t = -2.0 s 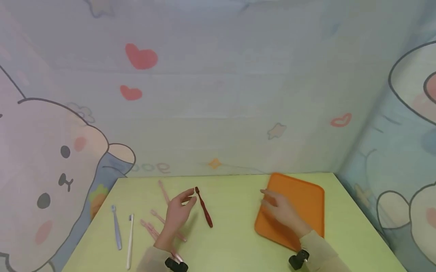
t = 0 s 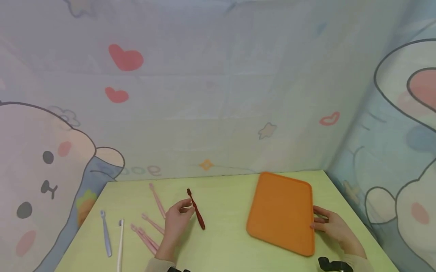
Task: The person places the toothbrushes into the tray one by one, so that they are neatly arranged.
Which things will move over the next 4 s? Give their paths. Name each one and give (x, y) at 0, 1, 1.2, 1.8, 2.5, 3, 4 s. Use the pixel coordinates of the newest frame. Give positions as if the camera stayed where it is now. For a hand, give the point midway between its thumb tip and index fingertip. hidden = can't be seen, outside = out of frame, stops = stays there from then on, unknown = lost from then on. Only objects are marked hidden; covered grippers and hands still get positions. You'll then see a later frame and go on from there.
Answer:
orange tray: (282, 212) (275, 211) (274, 211) (268, 213) (255, 217) stops
left hand: (193, 199) (199, 203) stops
right hand: (304, 210) (297, 207) (297, 207) (290, 207) (277, 208) stops

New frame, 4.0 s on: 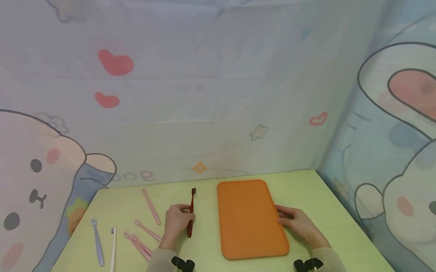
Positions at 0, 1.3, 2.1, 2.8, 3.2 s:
dark red toothbrush: (191, 212) (198, 208) (217, 209) (240, 214) (252, 217)
left hand: (193, 207) (199, 201) (217, 202) (238, 208) (249, 210)

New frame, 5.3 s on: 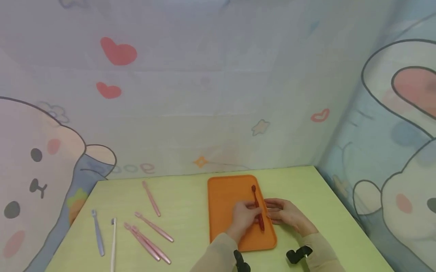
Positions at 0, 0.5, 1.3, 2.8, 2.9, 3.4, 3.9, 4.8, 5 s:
left hand: (255, 202) (256, 202) (260, 205) (226, 198) (217, 198) (175, 194) (156, 189) stops

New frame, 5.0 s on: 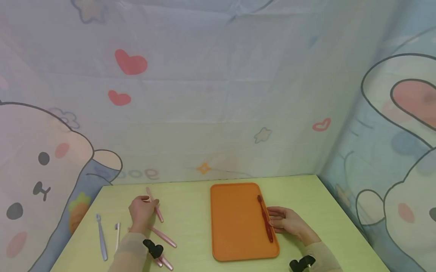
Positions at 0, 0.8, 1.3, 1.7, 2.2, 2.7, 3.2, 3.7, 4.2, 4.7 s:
pink toothbrush: (155, 205) (156, 206) (157, 205) (156, 205) (155, 204) (155, 204) (154, 203) (158, 201) (174, 200) (195, 203)
left hand: (156, 196) (157, 197) (157, 199) (157, 200) (157, 198) (156, 197) (156, 197) (159, 195) (172, 191) (192, 193)

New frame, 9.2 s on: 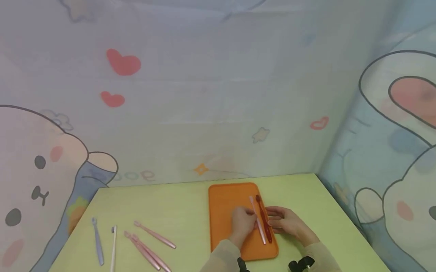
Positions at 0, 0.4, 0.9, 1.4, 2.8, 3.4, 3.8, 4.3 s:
left hand: (252, 209) (253, 209) (254, 209) (253, 209) (182, 206) (139, 210) (120, 213) (98, 217)

